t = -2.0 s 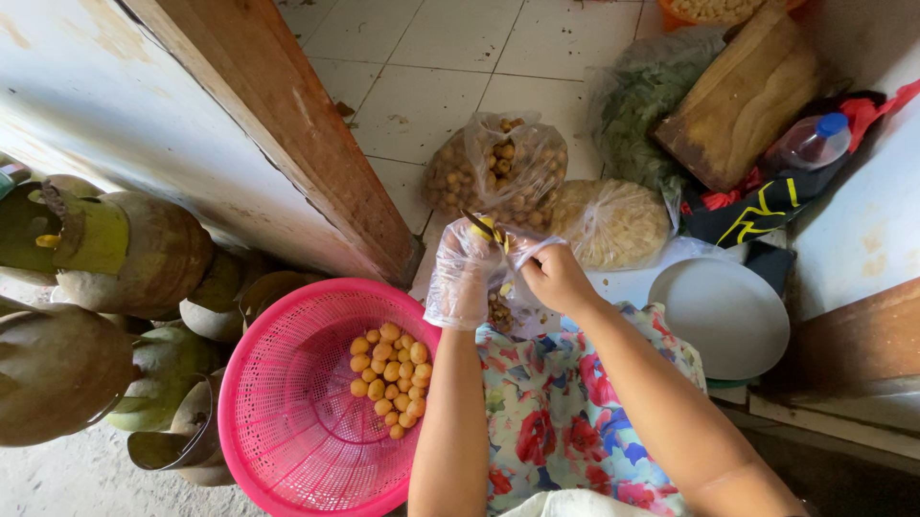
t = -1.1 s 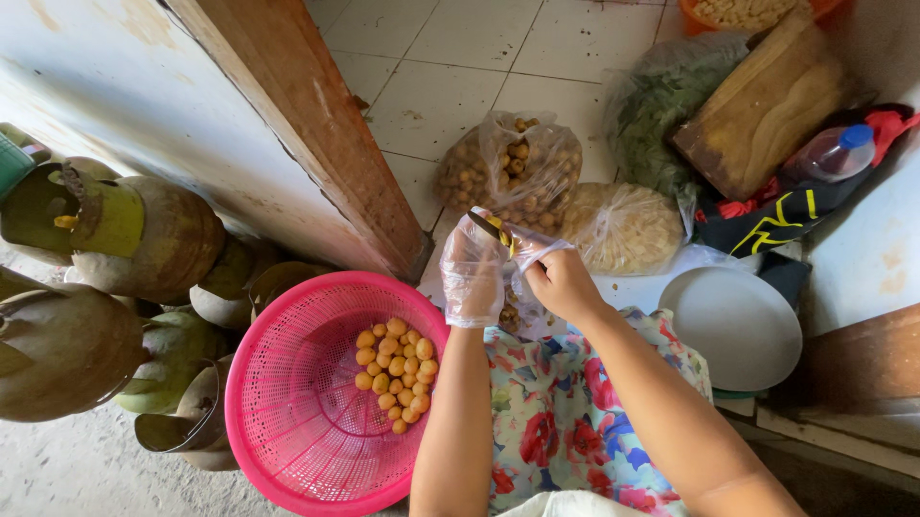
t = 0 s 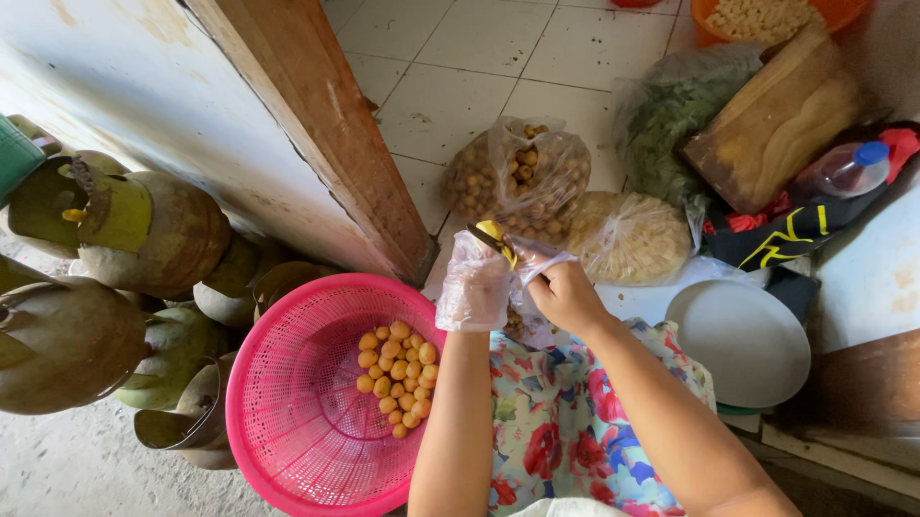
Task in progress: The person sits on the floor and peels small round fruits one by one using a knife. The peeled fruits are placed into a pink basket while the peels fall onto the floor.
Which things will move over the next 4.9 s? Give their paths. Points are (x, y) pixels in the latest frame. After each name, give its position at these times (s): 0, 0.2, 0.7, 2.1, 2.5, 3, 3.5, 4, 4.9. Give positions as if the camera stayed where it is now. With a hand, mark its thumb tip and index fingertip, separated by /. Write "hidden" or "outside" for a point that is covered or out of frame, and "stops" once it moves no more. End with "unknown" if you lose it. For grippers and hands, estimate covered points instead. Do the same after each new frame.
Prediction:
small knife with wooden handle: (492, 243) (490, 238) (515, 229) (497, 252) (512, 241) (532, 228) (553, 213) (621, 213) (634, 221)
small round yellow fruit: (487, 230) (487, 228) (503, 233) (469, 250) (438, 285) (395, 333) (347, 388) (347, 388) hidden
left hand: (499, 248)/(492, 237) (509, 252)/(502, 242) (507, 261)/(523, 256) (482, 269)/(483, 255) (474, 254)/(458, 249) (359, 322)/(346, 318) (446, 239)/(445, 237) (504, 189)/(505, 189) (475, 183)/(471, 188)
right hand: (528, 270)/(507, 243) (528, 267)/(507, 232) (533, 248)/(526, 244) (515, 267)/(504, 252) (526, 263)/(522, 252) (514, 286)/(519, 288) (568, 240)/(560, 239) (623, 224)/(607, 228) (636, 232)/(620, 238)

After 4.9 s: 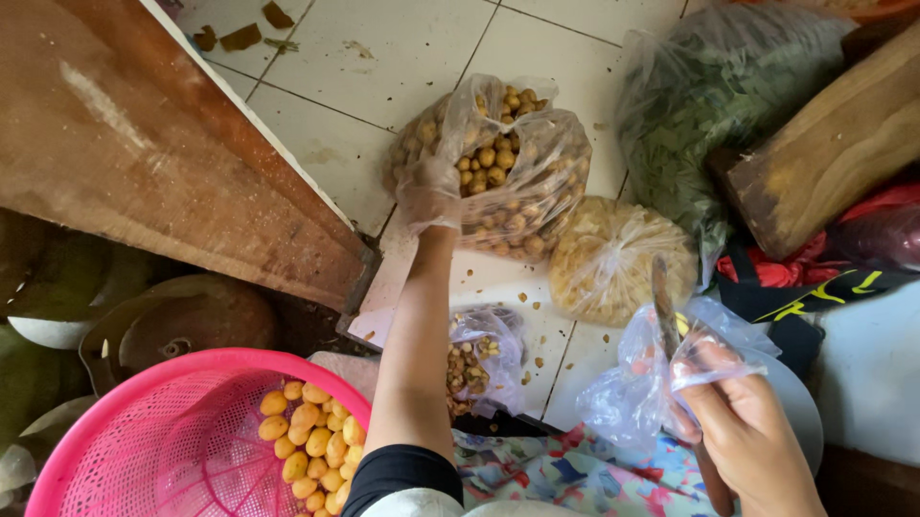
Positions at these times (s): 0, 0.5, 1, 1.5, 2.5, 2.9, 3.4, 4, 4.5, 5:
small knife with wooden handle: (673, 349) (674, 351) (648, 341) (673, 341) (697, 346) (681, 351) (669, 349) (674, 351) (672, 356) (668, 358)
left hand: (442, 176)/(437, 180) (388, 204)/(402, 212) (474, 194)/(469, 205) (474, 146)/(467, 139) (505, 160)/(512, 147) (510, 222)/(507, 212) (517, 218)/(517, 213) (510, 221)/(511, 207) (485, 216)/(489, 210) (491, 215)/(501, 185)
right hand: (673, 371)/(645, 367) (678, 381)/(652, 365) (651, 374)/(631, 350) (678, 377)/(655, 348) (702, 382)/(679, 345) (686, 381)/(659, 361) (673, 380)/(649, 350) (678, 384)/(652, 357) (679, 394)/(652, 363) (674, 395)/(651, 372)

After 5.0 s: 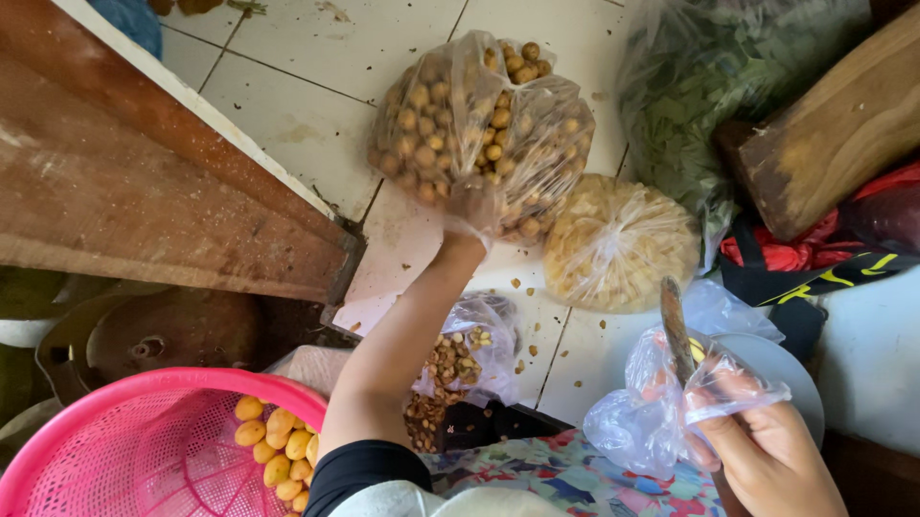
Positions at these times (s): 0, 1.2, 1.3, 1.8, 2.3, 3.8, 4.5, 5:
small knife with wooden handle: (683, 362) (683, 362) (684, 365) (686, 363) (633, 384) (558, 469) (461, 511) (505, 461)
small round yellow fruit: hidden hidden hidden hidden (431, 221) (494, 409) (492, 420) (493, 412)
left hand: (487, 197)/(498, 165) (488, 190)/(496, 163) (484, 179)/(483, 158) (501, 159)/(493, 152) (431, 233)/(444, 217) (444, 397)/(484, 369) (496, 418)/(465, 390) (453, 390)/(476, 373)
right hand: (689, 402)/(663, 376) (690, 403)/(665, 359) (690, 405)/(665, 361) (694, 402)/(668, 385) (648, 352)/(616, 343) outside/(560, 463) outside (519, 487)/(508, 451)

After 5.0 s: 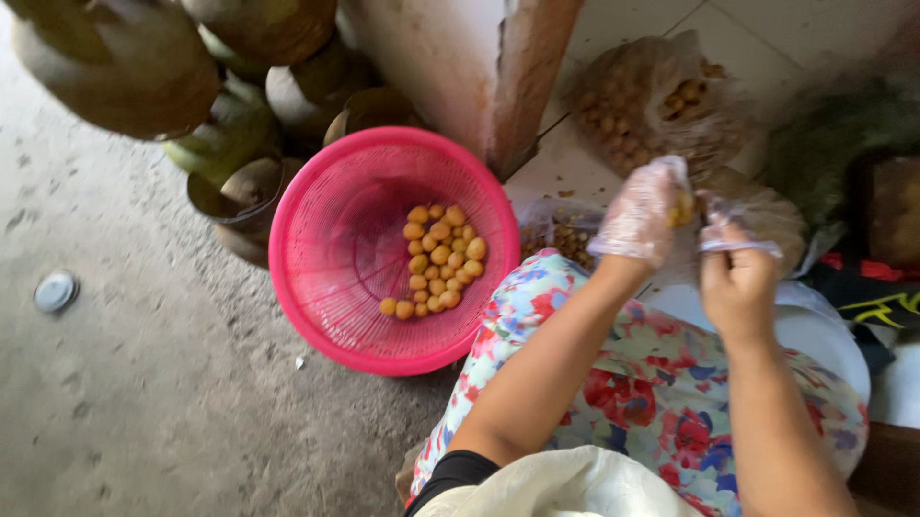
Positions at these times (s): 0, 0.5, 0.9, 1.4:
small knife with wooden handle: (703, 210) (676, 207) (687, 203) (694, 203)
small round yellow fruit: (680, 208) (665, 208) (689, 194) (697, 200)
left hand: (667, 175)/(673, 184) (655, 159)/(666, 181) (687, 189)/(686, 173) (697, 194)/(693, 177)
right hand: (708, 226)/(706, 206) (700, 249)/(699, 217) (709, 243)/(706, 209) (716, 242)/(711, 211)

